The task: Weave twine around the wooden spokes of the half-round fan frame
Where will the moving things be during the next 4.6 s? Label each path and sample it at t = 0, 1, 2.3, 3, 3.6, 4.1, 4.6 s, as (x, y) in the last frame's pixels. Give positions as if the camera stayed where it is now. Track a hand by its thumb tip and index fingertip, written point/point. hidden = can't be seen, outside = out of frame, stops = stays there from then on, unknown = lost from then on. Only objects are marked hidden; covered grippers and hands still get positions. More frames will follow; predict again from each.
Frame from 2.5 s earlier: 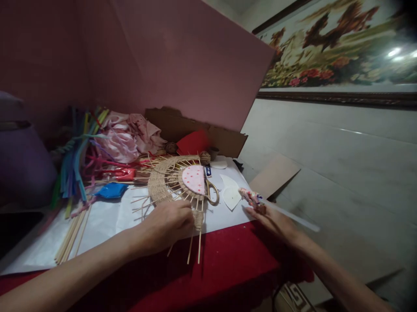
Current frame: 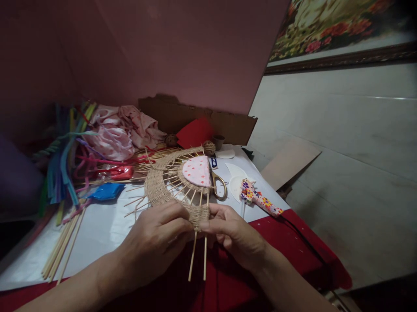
left hand: (187, 231)/(194, 236) (185, 233)/(197, 235) (202, 300)/(197, 245) (204, 295)/(204, 242) (202, 300)/(204, 242) (202, 301)/(201, 246) (203, 300)/(206, 233)
right hand: (202, 224)/(196, 219) (200, 222)/(196, 221) (202, 226)/(200, 222) (201, 224)/(197, 217) (201, 234)/(194, 220) (202, 230)/(195, 216) (202, 235)/(197, 219)

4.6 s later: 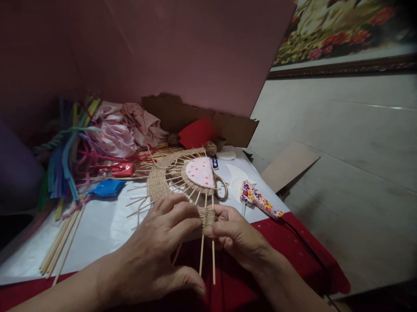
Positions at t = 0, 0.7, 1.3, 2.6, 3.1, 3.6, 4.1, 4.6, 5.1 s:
half-round woven fan frame with pink center: (184, 181) (184, 182) (184, 181) (186, 185) (186, 183) (185, 182) (186, 182) (192, 182) (210, 185)
right hand: (204, 234)/(199, 218) (204, 226)/(203, 219) (205, 220)/(203, 217) (212, 211)/(209, 213) (210, 218)/(206, 209) (209, 210)/(204, 206) (216, 215)/(206, 207) (239, 219)/(224, 217) (223, 161)/(218, 163)

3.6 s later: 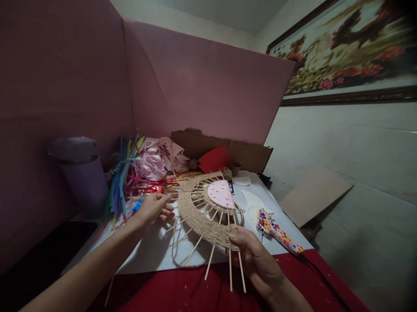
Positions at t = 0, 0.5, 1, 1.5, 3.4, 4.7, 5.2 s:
half-round woven fan frame with pink center: (208, 206) (209, 206) (215, 207) (229, 211) hidden (254, 198) (248, 199)
loose strand of jute twine: (177, 251) hidden hidden hidden (218, 225) (199, 214) (205, 216)
left hand: (176, 191)/(172, 200) (182, 204)/(186, 211) (195, 211)/(198, 208) (205, 227)/(208, 236) (224, 173)/(239, 190) (195, 200)/(199, 190) (211, 210)/(213, 207)
right hand: (229, 233)/(225, 229) (235, 238)/(227, 230) (255, 243)/(242, 241) (241, 191)/(235, 191) unknown

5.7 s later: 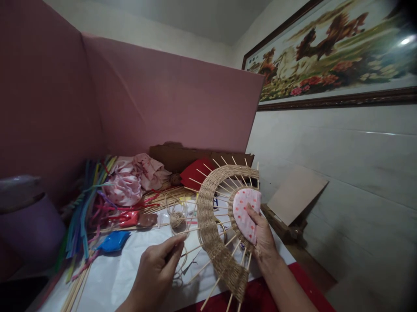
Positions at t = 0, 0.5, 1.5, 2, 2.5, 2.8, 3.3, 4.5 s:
left hand: (183, 247)/(187, 238) (178, 242)/(183, 234) (188, 257)/(196, 242) (192, 255)/(196, 239) (185, 251)/(197, 240) (190, 256)/(193, 243) (191, 261)/(197, 253) (206, 284)/(215, 259)

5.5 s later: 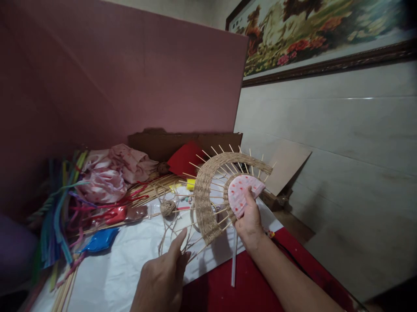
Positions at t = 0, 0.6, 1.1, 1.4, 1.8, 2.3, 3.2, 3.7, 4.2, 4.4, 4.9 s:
loose strand of jute twine: (171, 236) (171, 241) (173, 237) (178, 237) (180, 239) (179, 238) (174, 238) stops
left hand: (189, 257)/(190, 235) (192, 262)/(200, 245) (189, 257)/(193, 262) (188, 256)/(190, 265) (190, 258)/(194, 269) (187, 256)/(192, 265) (195, 266)/(198, 248) (190, 267)/(206, 245) (188, 262)/(205, 242) (192, 264)/(207, 243) (194, 263)/(206, 244)
right hand: (248, 187)/(241, 184) (244, 188)/(237, 186) (243, 189)/(235, 186) (240, 190)/(234, 186) (239, 190)/(232, 186) (242, 189)/(233, 186) (251, 188)/(241, 185) (250, 188)/(240, 184) (247, 189)/(239, 186) (248, 189)/(239, 185) (254, 189)/(245, 186)

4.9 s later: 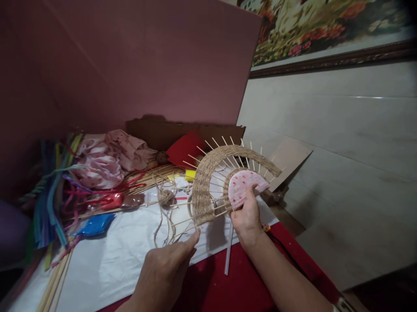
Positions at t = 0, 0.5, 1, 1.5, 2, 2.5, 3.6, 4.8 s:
half-round woven fan frame with pink center: (229, 180) (230, 180) (227, 183) (229, 182) (222, 187) (221, 186) hidden (215, 191)
loose strand of jute twine: (171, 229) (171, 228) (173, 229) (176, 226) (171, 226) (174, 231) (170, 234) (170, 239)
left hand: (189, 252)/(202, 233) (185, 246)/(193, 240) (175, 233)/(176, 235) (171, 233)/(176, 231) (189, 235)/(190, 230) (194, 240)/(195, 239) (189, 245)/(194, 243) (174, 227)/(173, 225)
right hand: (254, 183)/(244, 179) (253, 182)/(247, 178) (247, 183)/(240, 179) (250, 184)/(241, 180) (241, 185)/(229, 183) (243, 185)/(232, 182) unknown

